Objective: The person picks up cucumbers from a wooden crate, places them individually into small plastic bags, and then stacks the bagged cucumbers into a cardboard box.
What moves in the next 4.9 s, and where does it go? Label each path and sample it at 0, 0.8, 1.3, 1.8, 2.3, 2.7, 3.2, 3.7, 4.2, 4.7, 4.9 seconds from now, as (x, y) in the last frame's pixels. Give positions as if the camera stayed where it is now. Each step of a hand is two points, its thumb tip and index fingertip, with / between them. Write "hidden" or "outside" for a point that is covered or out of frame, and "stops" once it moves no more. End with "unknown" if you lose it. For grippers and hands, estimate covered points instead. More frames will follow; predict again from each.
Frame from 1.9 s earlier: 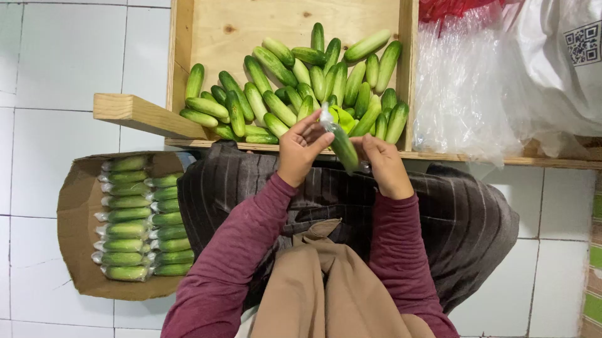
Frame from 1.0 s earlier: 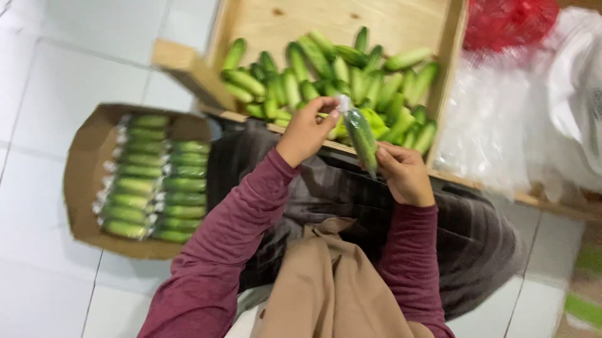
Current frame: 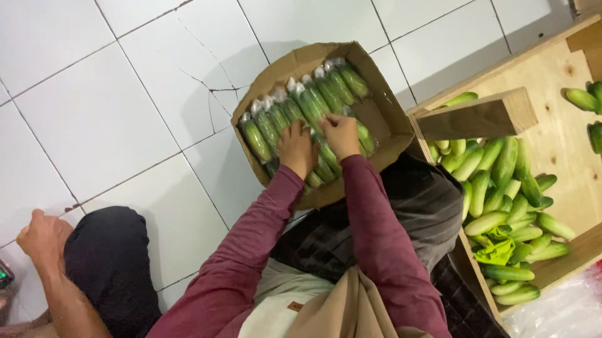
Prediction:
cucumber in clear plastic bag: (331, 150) (327, 151) (340, 150) (340, 159) stops
neon yellow-green cloth: (495, 249) (495, 249) (495, 249) (495, 249) (495, 249) (487, 248) (486, 270) (502, 278) (546, 290) (533, 285) (526, 281)
pale green cucumber: (486, 223) (486, 223) (486, 223) (486, 223) (486, 223) (486, 223) (525, 237) (494, 227) (494, 264) (494, 282) (484, 283)
left hand: (317, 144)/(308, 131) (316, 150)/(309, 134) (325, 162)/(323, 136) (448, 207)/(453, 188) (489, 271)/(496, 257) (472, 244)/(479, 240) (508, 254)/(515, 248) (475, 231)/(475, 217) (500, 253)/(496, 245) (504, 269)/(497, 267) (490, 279)/(484, 269)
right hand: (320, 117)/(325, 114) (311, 122)/(318, 111) (323, 129)/(331, 116) (467, 211)/(479, 197) (498, 279)/(499, 271) (478, 270)/(495, 265) (483, 273)/(498, 274) (499, 282)/(509, 283) (542, 305)/(555, 287) (528, 288)/(541, 277) (530, 295)/(533, 280)

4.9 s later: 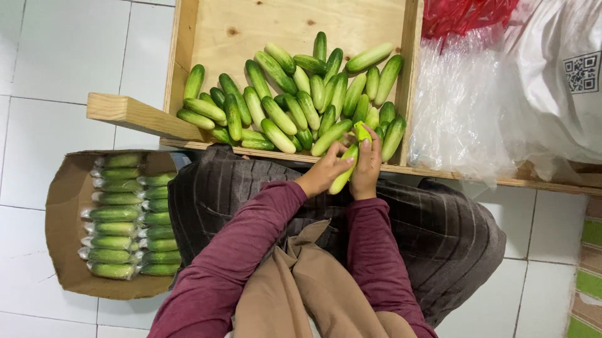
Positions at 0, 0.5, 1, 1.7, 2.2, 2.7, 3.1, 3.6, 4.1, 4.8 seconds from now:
neon yellow-green cloth: (362, 133) (331, 143) (355, 138) (362, 133) (341, 140) (315, 149) (359, 134) (329, 143) stops
pale green cucumber: (343, 169) (326, 157) (339, 169) (342, 168) (331, 163) (322, 134) (339, 171) (323, 165) stops
left hand: (351, 157)/(348, 152) (333, 148)/(333, 136) (345, 151)/(350, 159) (348, 150)/(352, 146) (334, 141)/(340, 144) (312, 126)/(317, 121) (346, 148)/(350, 148) (326, 134)/(333, 137) (323, 137)/(329, 132) (322, 134)/(329, 132)
right hand: (370, 142)/(367, 126) (331, 155)/(324, 135) (355, 141)/(350, 132) (368, 141)/(371, 121) (345, 151)/(346, 128) (314, 164)/(315, 140) (365, 145)/(365, 125) (332, 154)/(331, 131) (326, 156)/(327, 134) (326, 157)/(327, 134)

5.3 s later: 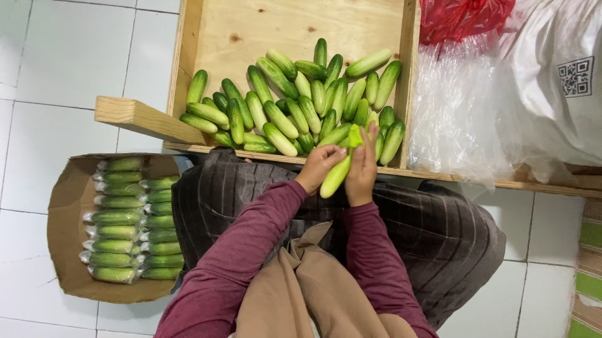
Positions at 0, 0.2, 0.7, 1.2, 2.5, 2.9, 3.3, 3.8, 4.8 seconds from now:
neon yellow-green cloth: (356, 137) (362, 139) (340, 143) (343, 145) (333, 151) (316, 171) (350, 146) (354, 147) (313, 169)
pale green cucumber: (337, 174) (336, 168) (326, 157) (327, 163) (323, 160) (315, 140) (331, 167) (332, 171) (310, 138)
left hand: (343, 151)/(345, 151) (341, 144)/(346, 144) (322, 132)/(327, 130) (333, 135)/(334, 136) (322, 133)/(328, 134) (302, 121)/(307, 120) (339, 142)/(342, 140) (348, 149)/(347, 140) (298, 122)/(303, 120)
right hand: (360, 147)/(361, 126) (372, 151)/(366, 138) (342, 153)/(344, 137) (341, 154)/(348, 137) (335, 157)/(339, 143) (320, 167)/(322, 156) (355, 150)/(355, 140) (359, 149)/(357, 141) (317, 165)/(318, 155)

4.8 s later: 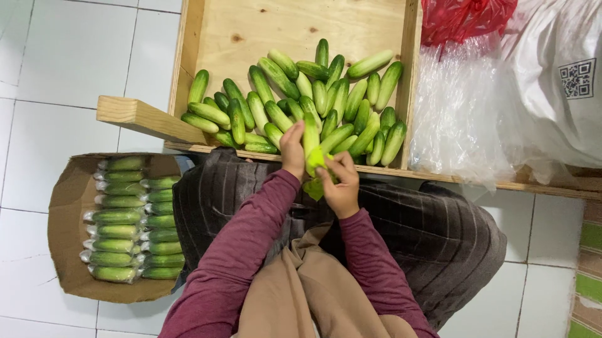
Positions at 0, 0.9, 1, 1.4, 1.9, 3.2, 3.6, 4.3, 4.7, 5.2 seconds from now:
neon yellow-green cloth: (315, 169) (348, 149) (355, 148) (323, 159) (354, 148) (355, 150) (320, 167) (353, 147) (319, 173) (339, 157)
pale green cucumber: (311, 139) (329, 166) (331, 170) (321, 149) (332, 170) (334, 166) (317, 140) (333, 166) (312, 138) (328, 157)
left hand: (300, 123)/(305, 121) (341, 140)/(344, 135) (346, 146)/(348, 140) (319, 127)/(327, 129) (343, 144)/(346, 141) (343, 142)/(347, 141) (312, 125)/(317, 125) (339, 140)/(344, 139) (302, 119)/(306, 114) (325, 131)/(327, 132)
right hand: (319, 166)/(320, 156) (352, 152)/(351, 145) (358, 150)/(357, 144) (324, 162)/(328, 155) (355, 152)/(357, 143) (359, 151)/(363, 141) (326, 163)/(328, 154) (355, 149)/(357, 139) (320, 169)/(322, 158) (344, 154)/(345, 143)

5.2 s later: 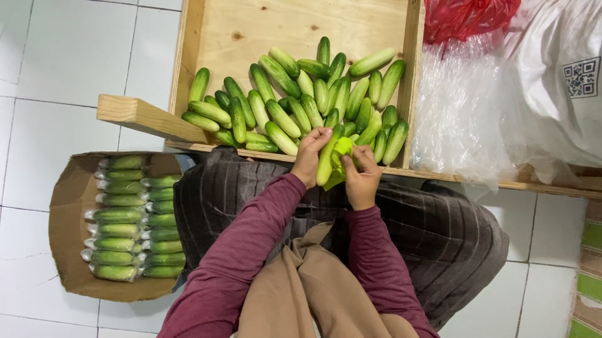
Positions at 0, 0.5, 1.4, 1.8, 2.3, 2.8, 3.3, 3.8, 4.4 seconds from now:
neon yellow-green cloth: (340, 157) (355, 149) (318, 174) (332, 159) (331, 159) (354, 148) (354, 147) (327, 162) (347, 150)
pale green cucumber: (328, 157) (333, 170) (306, 138) (325, 154) (322, 151) (334, 167) (333, 167) (320, 146) (331, 162)
left hand: (326, 130)/(327, 132) (347, 145)/(348, 144) (288, 119)/(294, 122) (325, 127)/(327, 132) (316, 124)/(321, 121) (345, 141)/(345, 138) (346, 140)/(344, 136) (316, 124)/(318, 124) (335, 135)/(339, 136)
right hand: (344, 154)/(346, 142) (360, 149)/(360, 140) (319, 172)/(318, 164) (337, 157)/(337, 150) (335, 157)/(335, 151) (359, 149)/(357, 143) (357, 148)/(357, 143) (332, 156)/(332, 151) (352, 149)/(349, 146)

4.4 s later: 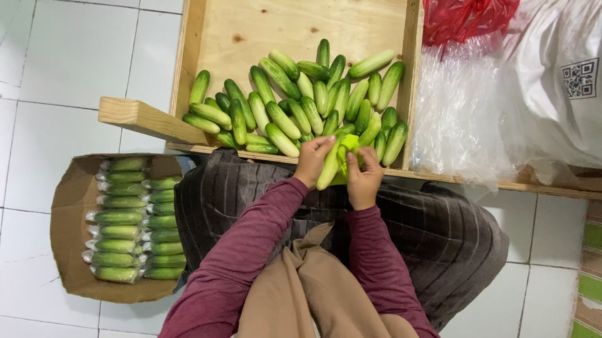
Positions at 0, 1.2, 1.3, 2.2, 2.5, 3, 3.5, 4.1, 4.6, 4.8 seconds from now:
neon yellow-green cloth: (346, 152) (342, 154) (336, 158) (338, 157) (346, 152) (356, 150) (353, 149) (328, 163) (331, 144) (331, 144)
pale green cucumber: (330, 164) (328, 164) (325, 158) (326, 164) (328, 167) (333, 168) (332, 166) (306, 148) (328, 159) (356, 169)
left hand: (334, 137)/(338, 138) (329, 133)/(335, 135) (322, 129)/(326, 131) (332, 133)/(333, 135) (338, 135)/(340, 138) (338, 141)/(341, 143) (334, 138)/(338, 139) (286, 131)/(290, 135) (314, 135)/(313, 131) (349, 148)/(349, 143)
right hand: (351, 151)/(348, 149) (345, 155)/(344, 149) (341, 156)/(340, 149) (343, 156)/(344, 149) (350, 153)/(349, 148) (359, 152)/(360, 145) (356, 151)/(355, 145) (334, 155)/(337, 146) (345, 159)/(353, 145) (352, 182)/(369, 159)

